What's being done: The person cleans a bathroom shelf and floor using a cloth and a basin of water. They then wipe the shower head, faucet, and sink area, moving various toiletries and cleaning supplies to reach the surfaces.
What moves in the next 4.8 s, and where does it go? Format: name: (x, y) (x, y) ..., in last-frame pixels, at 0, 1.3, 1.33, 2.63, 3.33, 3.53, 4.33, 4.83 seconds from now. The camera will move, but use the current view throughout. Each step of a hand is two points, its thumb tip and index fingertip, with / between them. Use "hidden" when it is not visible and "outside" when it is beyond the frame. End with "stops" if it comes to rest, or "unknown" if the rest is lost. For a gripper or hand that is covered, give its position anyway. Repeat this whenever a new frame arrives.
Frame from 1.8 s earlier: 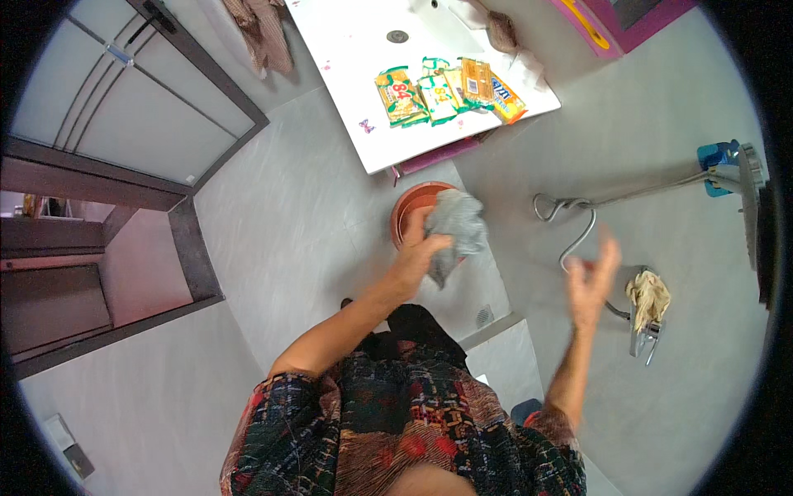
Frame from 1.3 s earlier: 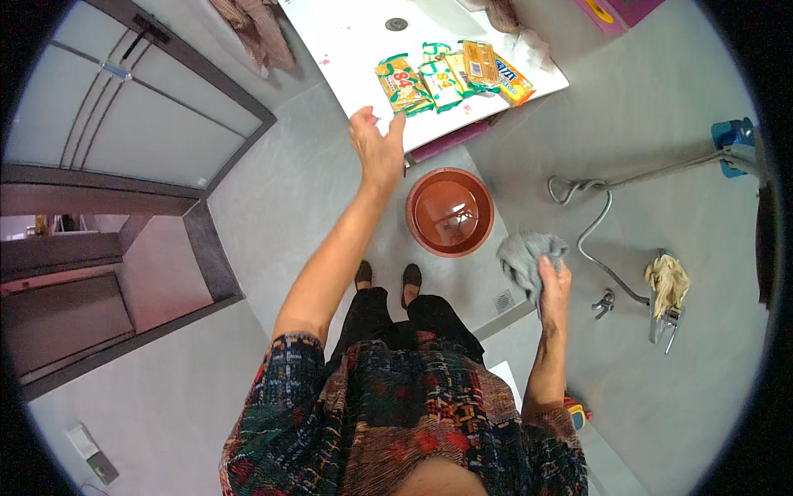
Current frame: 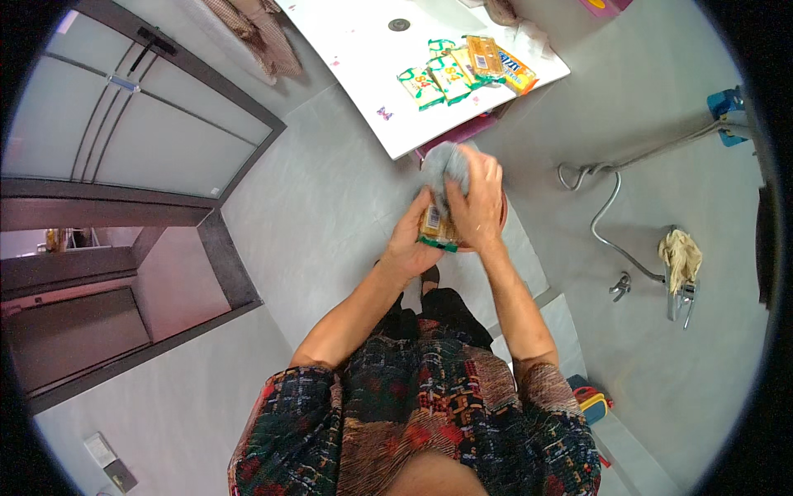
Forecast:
grey cleaning cloth: (444, 167) (363, 179) (361, 177) (328, 63) (302, 39) (286, 20) outside outside
yellow-green 84 soap packet: (437, 226) (347, 233) (347, 231) (280, 117) (265, 71) (254, 56) (260, 30) outside
left hand: (423, 189)/(449, 182) (329, 186)/(361, 180) (329, 185)/(360, 181) (272, 106)/(283, 109) (269, 66)/(273, 65) (260, 56)/(264, 56) (266, 35)/(268, 36) outside
right hand: (448, 190)/(455, 149) (363, 193)/(390, 159) (359, 192)/(385, 156) (342, 70)/(328, 54) (316, 46)/(300, 32) (298, 28)/(285, 12) outside outside

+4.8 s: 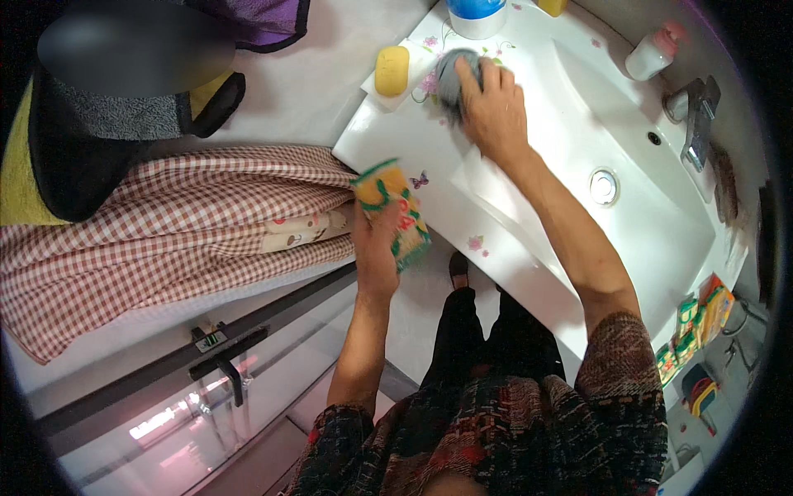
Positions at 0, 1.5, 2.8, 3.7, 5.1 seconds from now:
grey cleaning cloth: (454, 78) (619, 345) (481, 313) (494, 301) (530, 264)
yellow-green 84 soap packet: (393, 211) (454, 259) (501, 263) (456, 233) hidden
large white and blue LUX pump bottle: (477, 15) (477, 15) (477, 15) (477, 15) outside
left hand: (391, 208)/(388, 188) (438, 229)/(469, 223) (472, 241)/(518, 249) (437, 199)/(468, 187) outside
right hand: (475, 99)/(464, 66) (594, 355)/(632, 345) (475, 326)/(497, 299) (499, 311)/(497, 274) (534, 278)/(537, 247)

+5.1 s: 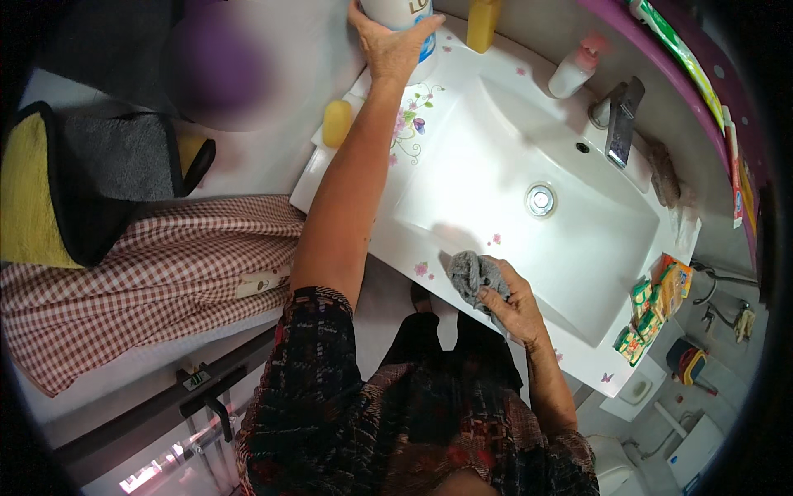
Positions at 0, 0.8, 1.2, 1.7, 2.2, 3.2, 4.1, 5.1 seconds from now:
grey cleaning cloth: (475, 279) (525, 152) (483, 232) (461, 255) (504, 283) (437, 378) (501, 329) (472, 279)
large white and blue LUX pump bottle: (406, 25) (489, 228) (434, 188) (394, 206) (421, 261) (404, 317) (435, 337) (336, 235)
left hand: (438, 19)/outside (511, 268)/(483, 198) (452, 240)/(436, 181) (391, 244)/(396, 187) (390, 286)/(372, 202) (433, 382)/(423, 277) (421, 376)/(446, 287) (332, 283)/(302, 187)
right hand: (480, 290)/(480, 263) (529, 187)/(528, 157) (474, 279)/(522, 225) (432, 305)/(465, 267) (498, 316)/(504, 260) (424, 408)/(440, 380) (476, 369)/(498, 316) (483, 265)/(469, 250)

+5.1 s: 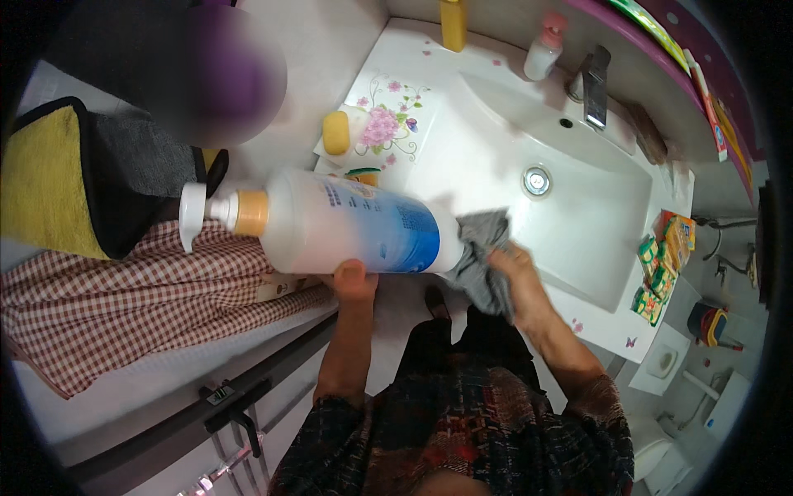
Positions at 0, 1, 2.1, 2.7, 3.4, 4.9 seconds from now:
grey cleaning cloth: (481, 257) (386, 47) (472, 61) (492, 56) (458, 39) (390, 102)
large white and blue LUX pump bottle: (347, 226) (361, 257) (373, 36) stops
slim yellow bottle with gold pump: (454, 24) (454, 24) (454, 24) (454, 24) (438, 72) (371, 153)
left hand: (349, 265)/(311, 186) (380, 289)/(321, 226) (406, 30)/(335, 12) (471, 28)/(430, 7) (446, 89)/(420, 64) (397, 165)/(372, 147)
right hand: (488, 240)/(474, 231) (382, 74)/(379, 48) (479, 85)/(478, 53) (483, 86)/(480, 56) (466, 67)/(456, 40) (404, 144)/(390, 123)

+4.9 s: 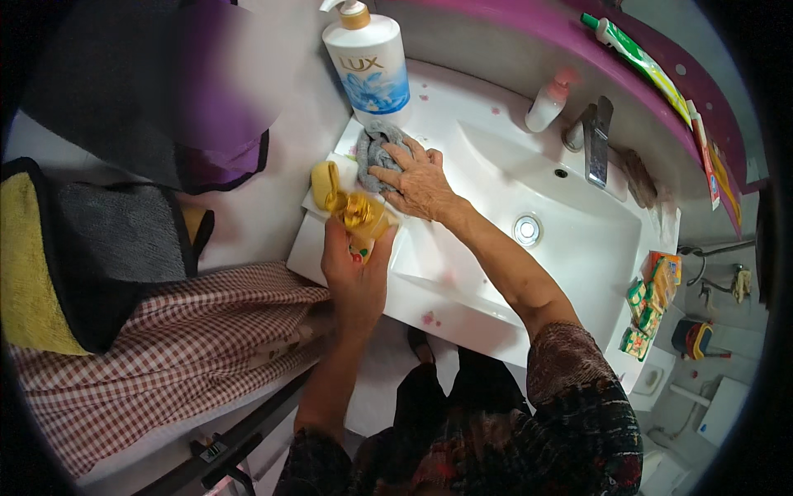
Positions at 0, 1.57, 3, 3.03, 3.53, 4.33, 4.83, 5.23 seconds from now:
grey cleaning cloth: (378, 151) (529, 200) (524, 267) (523, 270) (479, 320) (493, 358) (467, 335) (517, 235)
slim yellow bottle with gold pump: (363, 216) (436, 74) stops
white hand soap bottle with pink pump: (548, 104) (547, 94) (478, 292) (476, 291) (445, 346) (455, 348) (430, 342) (416, 302)
left hand: (391, 230)/(364, 211) (553, 118)/(528, 90) (465, 308)/(443, 246) (462, 307)/(438, 246) (458, 380)/(448, 297) (485, 364)/(445, 288) (452, 375)/(444, 285) (435, 317)/(400, 234)
right hand: (392, 197)/(377, 174) (526, 197)/(534, 174) (507, 289)/(507, 252) (502, 296)/(508, 255) (463, 333)/(450, 299) (487, 371)/(489, 333) (454, 346)/(456, 302) (513, 243)/(520, 216)

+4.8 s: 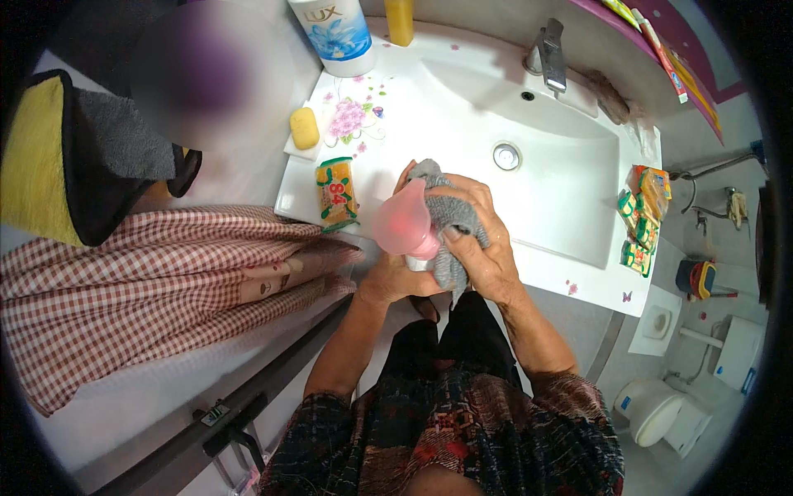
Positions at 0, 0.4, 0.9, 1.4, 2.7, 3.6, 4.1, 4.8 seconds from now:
grey cleaning cloth: (452, 223) (491, 145) (432, 38) (500, 70) (578, 67) (463, 100) (372, 144) (350, 171)
yellow-green 84 soap packet: (337, 193) (337, 193) (337, 193) (337, 193) (337, 193) (338, 185) (333, 202) (302, 199)
white hand soap bottle with pink pump: (415, 233) (394, 191) (417, 195) (442, 87) (452, 25) (459, 29) stops
left hand: (448, 284)/(426, 191) (419, 214)/(377, 147) (442, 231)/(408, 167) (468, 113)/(422, 76) (482, 41)/(423, 18) (377, 196)/(333, 177) (351, 215)/(314, 202) (325, 211)/(291, 203)
right hand: (441, 237)/(435, 192) (489, 150)/(492, 129) (427, 56)/(426, 33) (511, 85)/(508, 60) (580, 64)/(588, 51) (475, 106)/(460, 82) (387, 170)/(365, 151) (347, 208)/(331, 186)

